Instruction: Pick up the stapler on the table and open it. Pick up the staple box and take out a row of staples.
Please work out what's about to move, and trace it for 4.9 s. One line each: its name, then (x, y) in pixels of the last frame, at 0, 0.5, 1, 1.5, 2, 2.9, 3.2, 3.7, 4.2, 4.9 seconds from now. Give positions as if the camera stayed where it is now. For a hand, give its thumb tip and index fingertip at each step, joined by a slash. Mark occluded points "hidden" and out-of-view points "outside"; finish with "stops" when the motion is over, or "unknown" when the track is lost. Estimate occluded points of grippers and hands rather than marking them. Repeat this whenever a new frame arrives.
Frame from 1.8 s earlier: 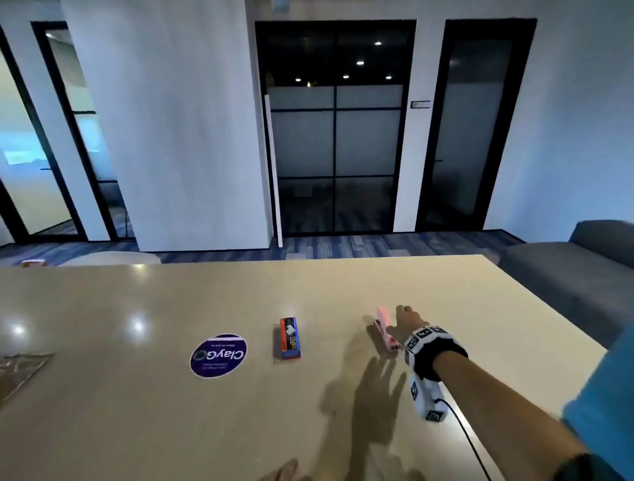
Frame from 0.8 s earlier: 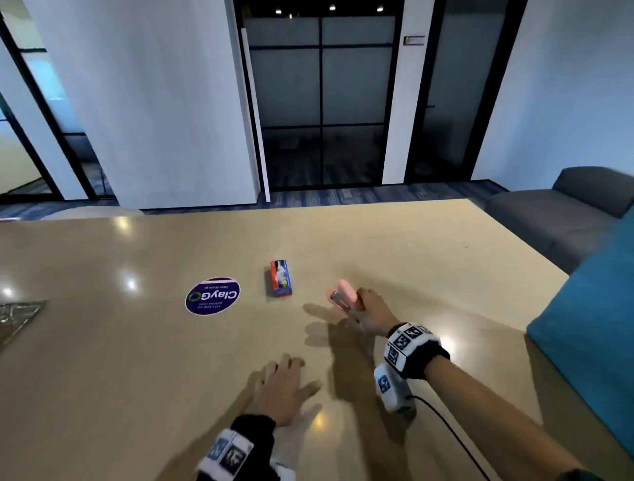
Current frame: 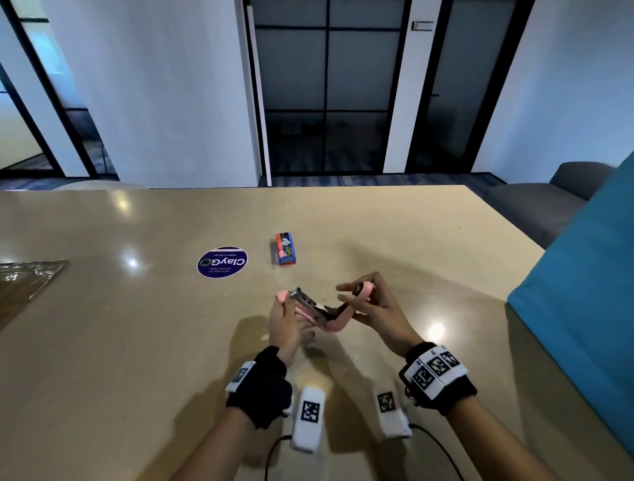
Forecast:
pink stapler: (328, 315) (320, 301) (336, 302) (376, 275) (398, 296) stops
red and blue staple box: (285, 248) (285, 248) (285, 248) (285, 248) (285, 248) (310, 267) (287, 273) (281, 285) (292, 288) (293, 285)
left hand: (290, 294)/(298, 297) (277, 295)/(290, 292) (303, 291)/(311, 291) (326, 284)/(322, 282) (301, 276)/(300, 270) (305, 280)/(295, 253) (292, 285)/(283, 262) (295, 293)/(286, 270) (297, 298)/(299, 281) (304, 294)/(287, 271)
right hand: (348, 298)/(355, 291) (357, 305)/(349, 290) (342, 313)/(345, 300) (373, 287)/(383, 282) (372, 284)/(384, 269) (311, 253)/(314, 254) (279, 266)/(280, 255) (284, 279)/(281, 268) (296, 286)/(294, 270) (323, 277)/(311, 279)

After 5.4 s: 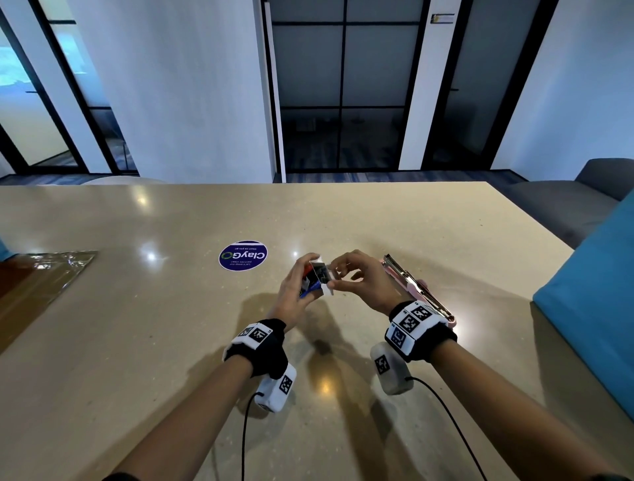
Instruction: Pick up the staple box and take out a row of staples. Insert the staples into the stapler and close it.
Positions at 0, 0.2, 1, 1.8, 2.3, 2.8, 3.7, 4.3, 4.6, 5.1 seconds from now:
red and blue staple box: (314, 279) (316, 281) (317, 279) (323, 290) (321, 291) (316, 291) (316, 289) (298, 298) (288, 303) (288, 303)
silver row of staples: hidden hidden (337, 272) (345, 257) (339, 255) (323, 266) (341, 267) (345, 278) (350, 280) (399, 294)
left hand: (320, 291)/(317, 258) (321, 293)/(320, 267) (338, 288)/(331, 266) (335, 293)/(322, 267) (331, 273)/(331, 267) (334, 280)/(322, 265) (326, 295)/(318, 285) (312, 275)/(309, 275) (341, 275)/(343, 280) (384, 287)/(380, 272)
right hand: (328, 285)/(332, 271) (329, 286)/(331, 272) (339, 270)/(333, 267) (358, 257)/(357, 261) (353, 255)/(353, 257) (340, 260)/(339, 262) (356, 264)/(354, 267) (360, 277)/(358, 278) (356, 281)/(359, 280) (403, 300)/(404, 296)

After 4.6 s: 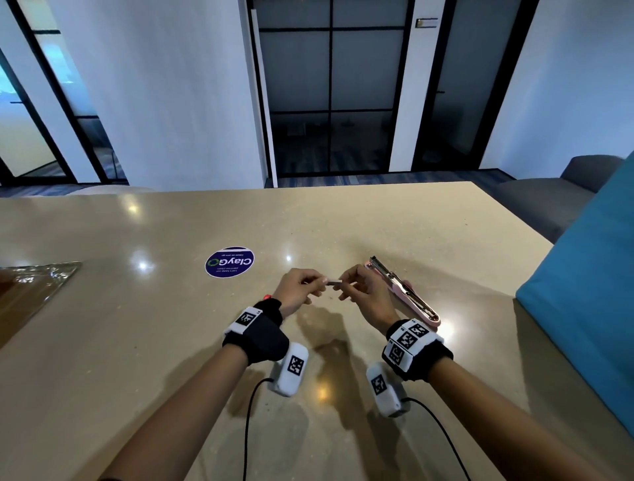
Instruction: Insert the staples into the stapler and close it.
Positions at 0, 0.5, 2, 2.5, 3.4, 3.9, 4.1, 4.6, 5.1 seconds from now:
pink stapler: (404, 293) (404, 293) (420, 261) (420, 258) (424, 260) (423, 261) (421, 266) (417, 262) (386, 259)
silver row of staples: (334, 283) (385, 295) (383, 279) (381, 280) (386, 281) (383, 283) (383, 283) (383, 283) hidden
left hand: (325, 278)/(328, 284) (369, 289)/(365, 274) (378, 284)/(376, 277) (377, 285)/(375, 280) (372, 290)/(372, 282) (376, 293)/(370, 277) (378, 296)/(371, 284) (369, 292)/(367, 284) (364, 294)/(362, 287)
right hand: (340, 284)/(342, 283) (389, 301)/(389, 298) (390, 284)/(388, 280) (389, 283)/(386, 280) (406, 294)/(401, 285) (412, 287)/(412, 268) (448, 291)/(454, 270) (451, 284)/(449, 270) (382, 280)/(375, 274)

